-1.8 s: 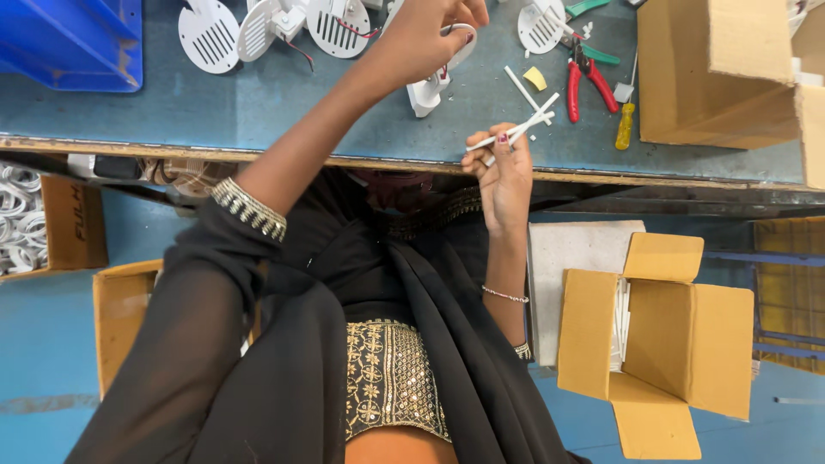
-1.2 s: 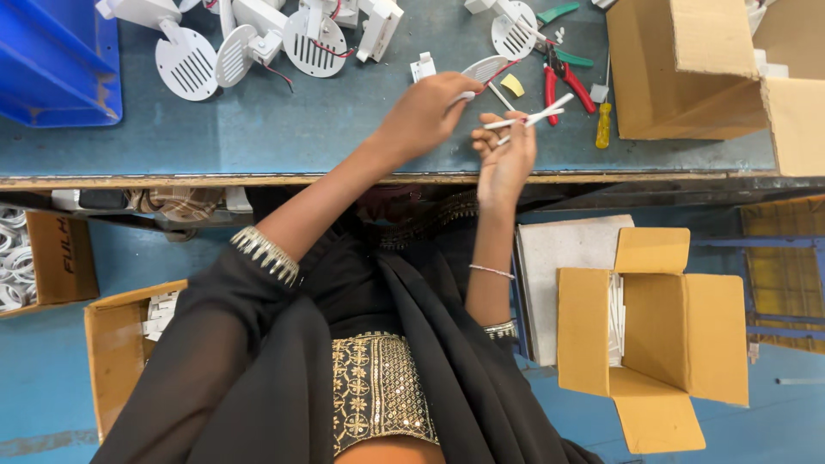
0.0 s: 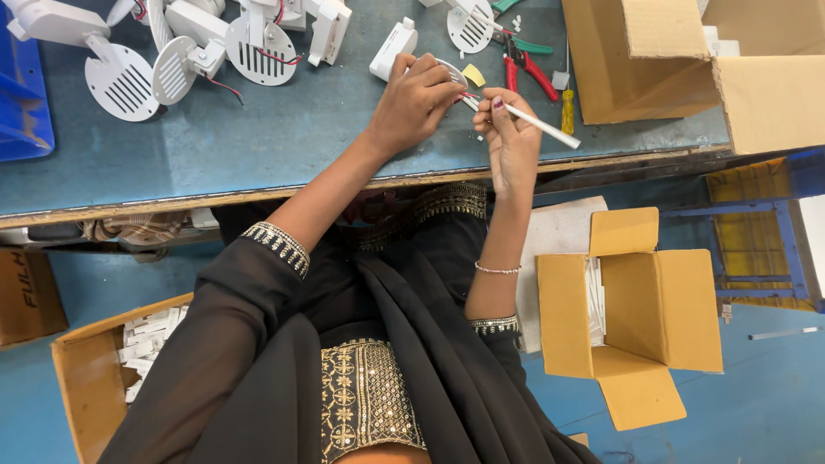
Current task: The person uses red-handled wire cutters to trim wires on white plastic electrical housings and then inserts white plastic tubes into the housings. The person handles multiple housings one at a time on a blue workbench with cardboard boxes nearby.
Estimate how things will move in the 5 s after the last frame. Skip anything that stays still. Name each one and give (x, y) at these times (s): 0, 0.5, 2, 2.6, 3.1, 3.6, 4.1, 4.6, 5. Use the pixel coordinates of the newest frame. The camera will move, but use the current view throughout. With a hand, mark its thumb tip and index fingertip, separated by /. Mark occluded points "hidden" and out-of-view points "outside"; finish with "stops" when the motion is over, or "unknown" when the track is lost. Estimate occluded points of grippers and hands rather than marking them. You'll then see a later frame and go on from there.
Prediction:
thin white plastic tube: (536, 122) (529, 120) (520, 99) (523, 93) (520, 95) (511, 94) (498, 79) (495, 70) (474, 69)
left hand: (457, 100)/(462, 91) (460, 103)/(459, 96) (457, 103)/(456, 100) (457, 103)/(460, 97) (455, 104)/(458, 96) (436, 65)/(434, 52) (429, 53)/(421, 60) stops
right hand: (501, 100)/(486, 95) (498, 98)/(481, 91) (484, 89)/(460, 117) (490, 85)/(470, 122) (477, 87)/(462, 121) (468, 83)/(453, 113) (455, 71)/(447, 107) (463, 75)/(462, 66) (448, 70)/(443, 71)

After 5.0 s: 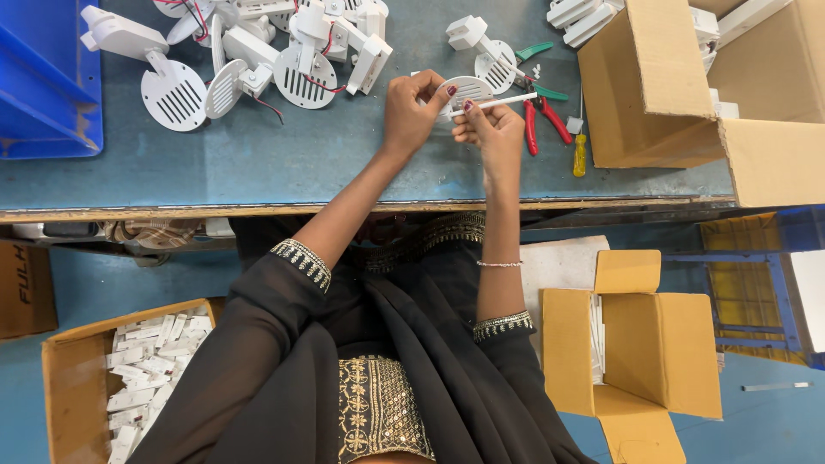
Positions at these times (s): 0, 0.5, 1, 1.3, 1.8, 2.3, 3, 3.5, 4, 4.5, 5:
white plastic housing with slotted disc: (447, 94) (444, 91) (447, 93) (445, 93) (444, 91) (445, 86) (482, 58) (475, 66) stops
white plastic housing with slotted disc: (307, 57) (307, 57) (307, 57) (307, 57) (307, 57) (307, 57) (307, 57) (294, 64) (324, 28) (387, 151) (387, 151)
thin white plastic tube: (494, 104) (487, 103) (477, 108) (470, 106) (464, 106) hidden hidden hidden hidden hidden hidden
thin white plastic tube: hidden hidden hidden hidden hidden (489, 135) (495, 139) (495, 129) (549, 132) (527, 124) (498, 118)
left hand: (454, 86)/(445, 94) (452, 86)/(444, 94) (453, 85)/(444, 96) (452, 86)/(444, 95) (450, 84)/(444, 93) (445, 83)/(445, 79) (500, 44)/(518, 13) (310, 104)/(319, 93) outside (436, 146)/(434, 152) (441, 164)/(437, 168)
right hand: (470, 104)/(464, 105) (457, 105)/(457, 111) (464, 104)/(464, 105) (469, 105)/(470, 98) (463, 106)/(462, 100) (512, 122)/(516, 122) (498, 150)/(506, 144) (500, 148)/(503, 141) (535, 145)/(541, 140) (514, 132)/(515, 127) (474, 133)/(492, 119)

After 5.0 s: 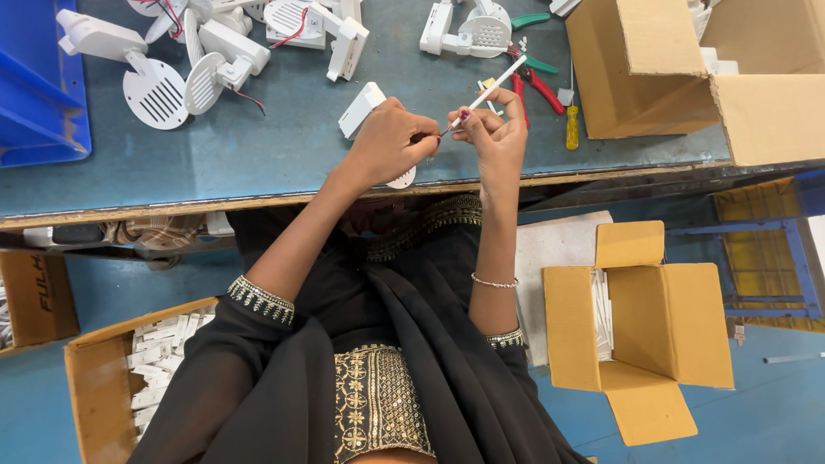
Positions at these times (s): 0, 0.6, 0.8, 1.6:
thin white plastic tube: (489, 92) (492, 97) (495, 103) (487, 116)
right hand: (465, 108)/(483, 93) (465, 116)/(478, 99) (470, 121)/(475, 114) (465, 134)/(466, 128)

